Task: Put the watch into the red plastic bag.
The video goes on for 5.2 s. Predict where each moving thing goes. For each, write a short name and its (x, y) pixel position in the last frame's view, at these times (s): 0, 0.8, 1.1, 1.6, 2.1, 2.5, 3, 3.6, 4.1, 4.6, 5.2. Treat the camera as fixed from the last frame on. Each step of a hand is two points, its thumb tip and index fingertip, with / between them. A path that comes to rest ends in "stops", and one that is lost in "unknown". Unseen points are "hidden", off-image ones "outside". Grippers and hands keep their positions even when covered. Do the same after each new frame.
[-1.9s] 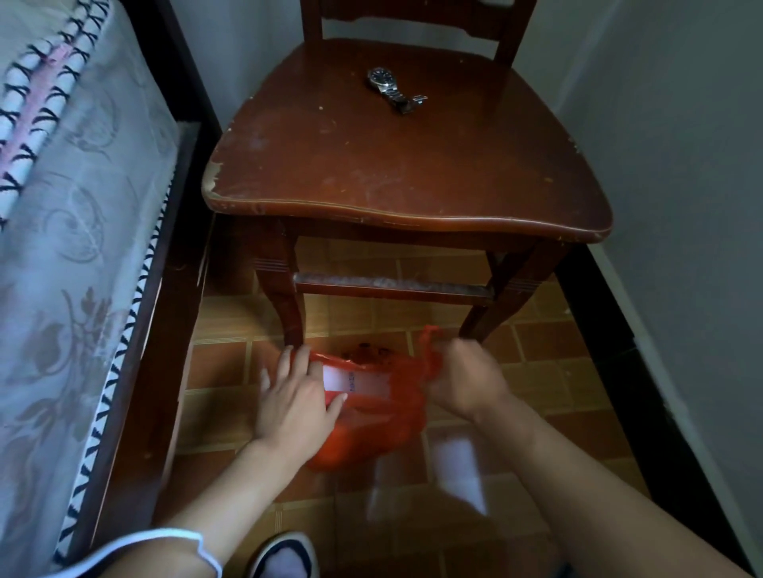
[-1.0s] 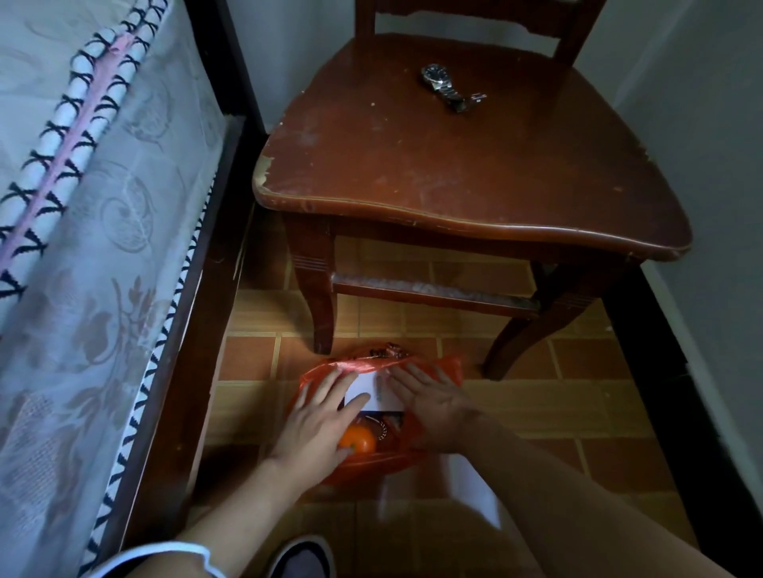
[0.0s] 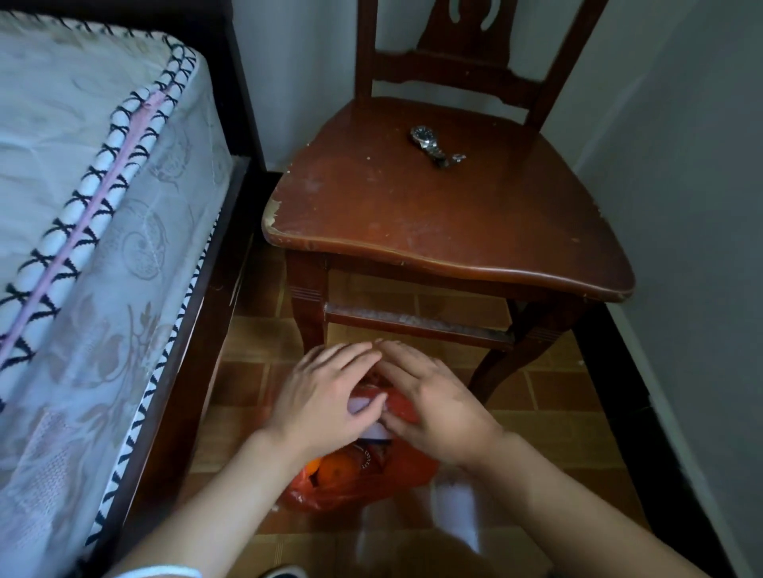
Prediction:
silver metal wristwatch: (428, 143) (421, 140) (415, 148) (388, 211) (399, 259) (406, 340) (412, 391) (392, 407) (369, 448) (349, 441) (359, 458)
left hand: (383, 391)/(379, 348) (374, 310)/(353, 245) (373, 313)/(352, 244) (381, 316)/(353, 244) (389, 327)/(373, 264) (417, 362)/(407, 296) (403, 396)/(407, 365) (373, 427)/(387, 390) (326, 458)/(320, 414) (290, 446)/(304, 400) (281, 430)/(261, 414)
right hand: (377, 409)/(373, 350) (421, 171)/(426, 141) (436, 175)/(419, 157) (412, 264)/(405, 221) (439, 290)/(434, 275) (445, 351)/(441, 340) (434, 413)/(437, 397) (416, 411)/(423, 403) (398, 435)/(385, 434) (366, 437)/(339, 419) (419, 420)/(431, 381)

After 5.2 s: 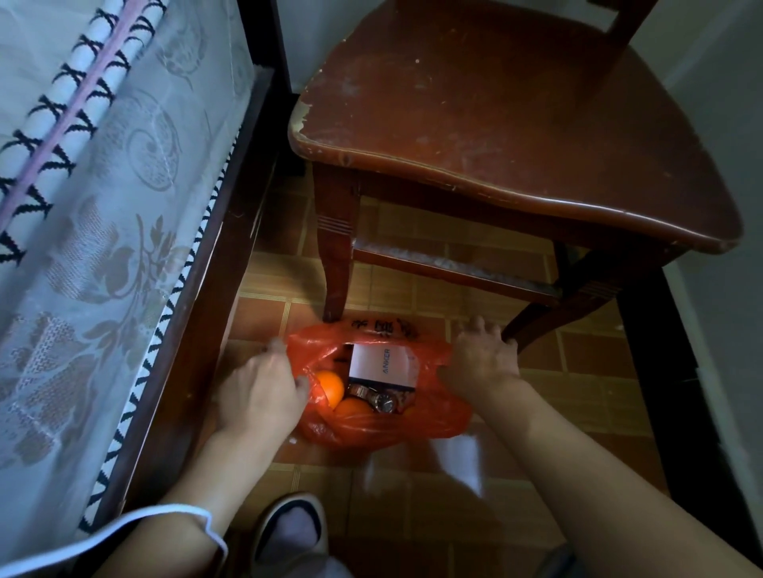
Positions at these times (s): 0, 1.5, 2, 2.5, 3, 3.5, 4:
red plastic bag: (377, 384) (411, 343) outside hidden hidden hidden hidden
white Anker box: (384, 366) (397, 334) (493, 272) hidden hidden hidden hidden
left hand: (302, 367)/(282, 349) (380, 258)/(365, 288) unknown
right hand: (446, 369)/(461, 331) (463, 258)/(472, 273) outside unknown

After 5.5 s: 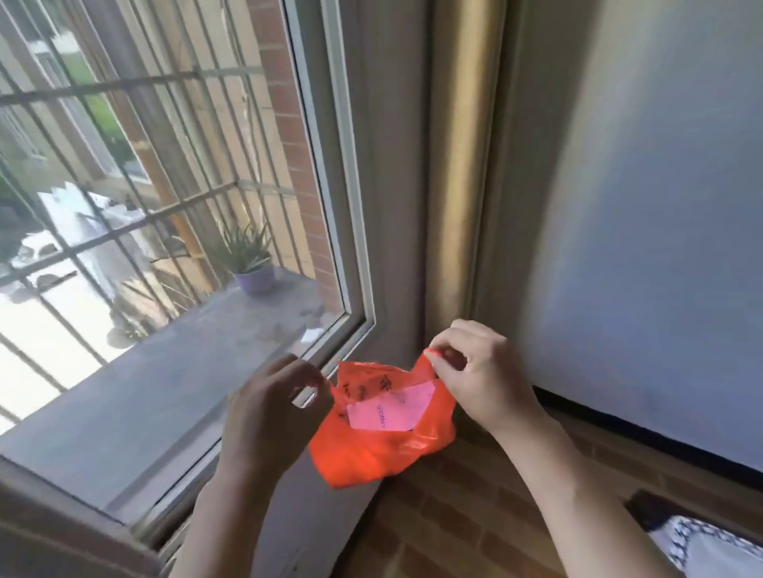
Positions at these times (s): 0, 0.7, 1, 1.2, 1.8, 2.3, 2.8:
red plastic bag: (384, 423) (527, 337) (607, 326) (653, 329) (681, 307) (620, 275) (583, 306)
white Anker box: (390, 410) (539, 334) (619, 323) (672, 326) (698, 307) (630, 273) (585, 303)
left hand: (322, 390)/(318, 392) (500, 288)/(496, 286) (574, 289)/(568, 288) (621, 276)/(617, 276) (637, 272)/(632, 272) (594, 253)/(590, 254) (558, 298)/(556, 296)
right hand: (434, 354)/(439, 357) (611, 300)/(615, 302) (707, 327)/(708, 326) (751, 320)/(752, 320) (753, 304)/(760, 301) (673, 273)/(677, 270) (616, 317)/(617, 313)

